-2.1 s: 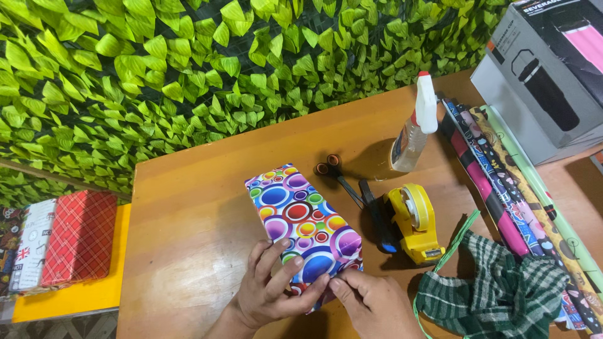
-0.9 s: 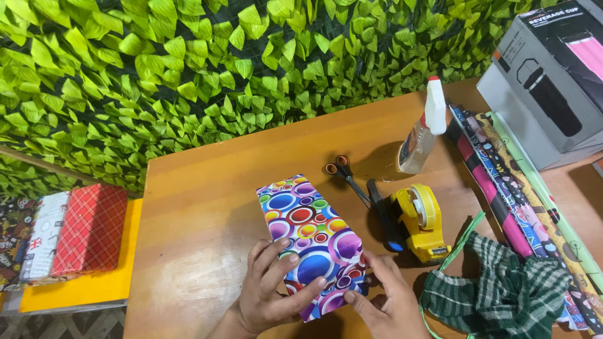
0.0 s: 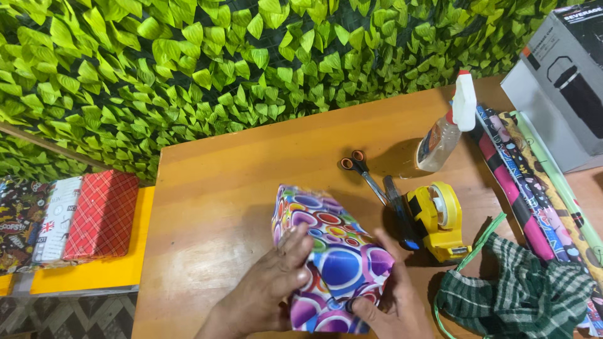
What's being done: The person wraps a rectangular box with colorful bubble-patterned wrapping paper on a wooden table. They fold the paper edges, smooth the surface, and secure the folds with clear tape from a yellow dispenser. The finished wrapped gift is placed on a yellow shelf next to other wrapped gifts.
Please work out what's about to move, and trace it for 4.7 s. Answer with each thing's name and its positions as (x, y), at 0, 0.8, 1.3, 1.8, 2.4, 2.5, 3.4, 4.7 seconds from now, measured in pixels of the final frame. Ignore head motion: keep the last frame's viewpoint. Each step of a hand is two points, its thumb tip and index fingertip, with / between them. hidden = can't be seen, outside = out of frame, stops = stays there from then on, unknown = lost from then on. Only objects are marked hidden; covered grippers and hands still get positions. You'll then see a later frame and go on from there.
box wrapped in colorful bubble-patterned paper: (327, 252) (304, 228) (305, 233) (294, 246) (308, 272) (302, 273) (288, 256) (286, 256)
left hand: (327, 320)/(313, 271) (315, 298)/(314, 290) (319, 275)/(336, 244) (246, 204)/(240, 192) (239, 228)/(260, 211) (224, 227)/(256, 212) (273, 266)/(268, 224) (219, 223)/(235, 204)
right hand: (358, 302)/(378, 238) (348, 290)/(350, 280) (301, 291)/(337, 241) (331, 268)/(371, 226) (393, 267)/(390, 232) (398, 272)/(384, 235) (275, 271)/(286, 232) (357, 241)/(361, 216)

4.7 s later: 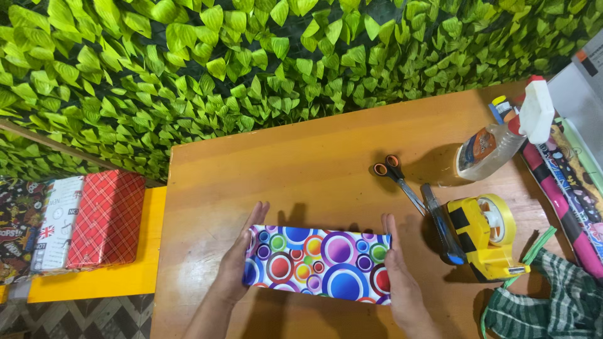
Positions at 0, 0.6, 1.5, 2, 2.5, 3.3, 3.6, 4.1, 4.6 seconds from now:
box wrapped in colorful bubble-patterned paper: (318, 264) (318, 265) (319, 286) (315, 257) (314, 258) (282, 285) (297, 288) (277, 309) (206, 291)
left hand: (246, 228)/(258, 206) (230, 258)/(249, 220) (218, 242)/(244, 212) (209, 255)/(248, 245) (223, 227)/(231, 204) (318, 301)/(306, 250) (251, 276)/(215, 246) (230, 313)/(203, 289) (196, 321)/(186, 276)
right hand: (399, 248)/(396, 221) (414, 262)/(396, 244) (412, 255)/(401, 225) (422, 278)/(389, 257) (410, 243)/(412, 214) (316, 287)/(321, 248) (346, 271)/(366, 233) (320, 304)/(318, 269) (238, 319)/(252, 267)

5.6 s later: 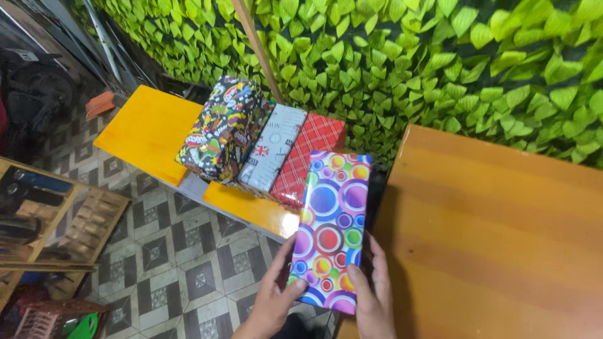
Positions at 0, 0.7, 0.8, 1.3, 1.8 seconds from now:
box wrapped in colorful bubble-patterned paper: (332, 230) (272, 153) stops
left hand: (306, 282)/(296, 239) (223, 183)/(220, 155) (223, 172)/(217, 143) (240, 177)/(240, 148) (249, 177)/(248, 149)
right hand: (352, 266)/(362, 237) (282, 183)/(302, 167) (276, 174)/(298, 157) (273, 173)/(299, 160) (286, 190)/(313, 175)

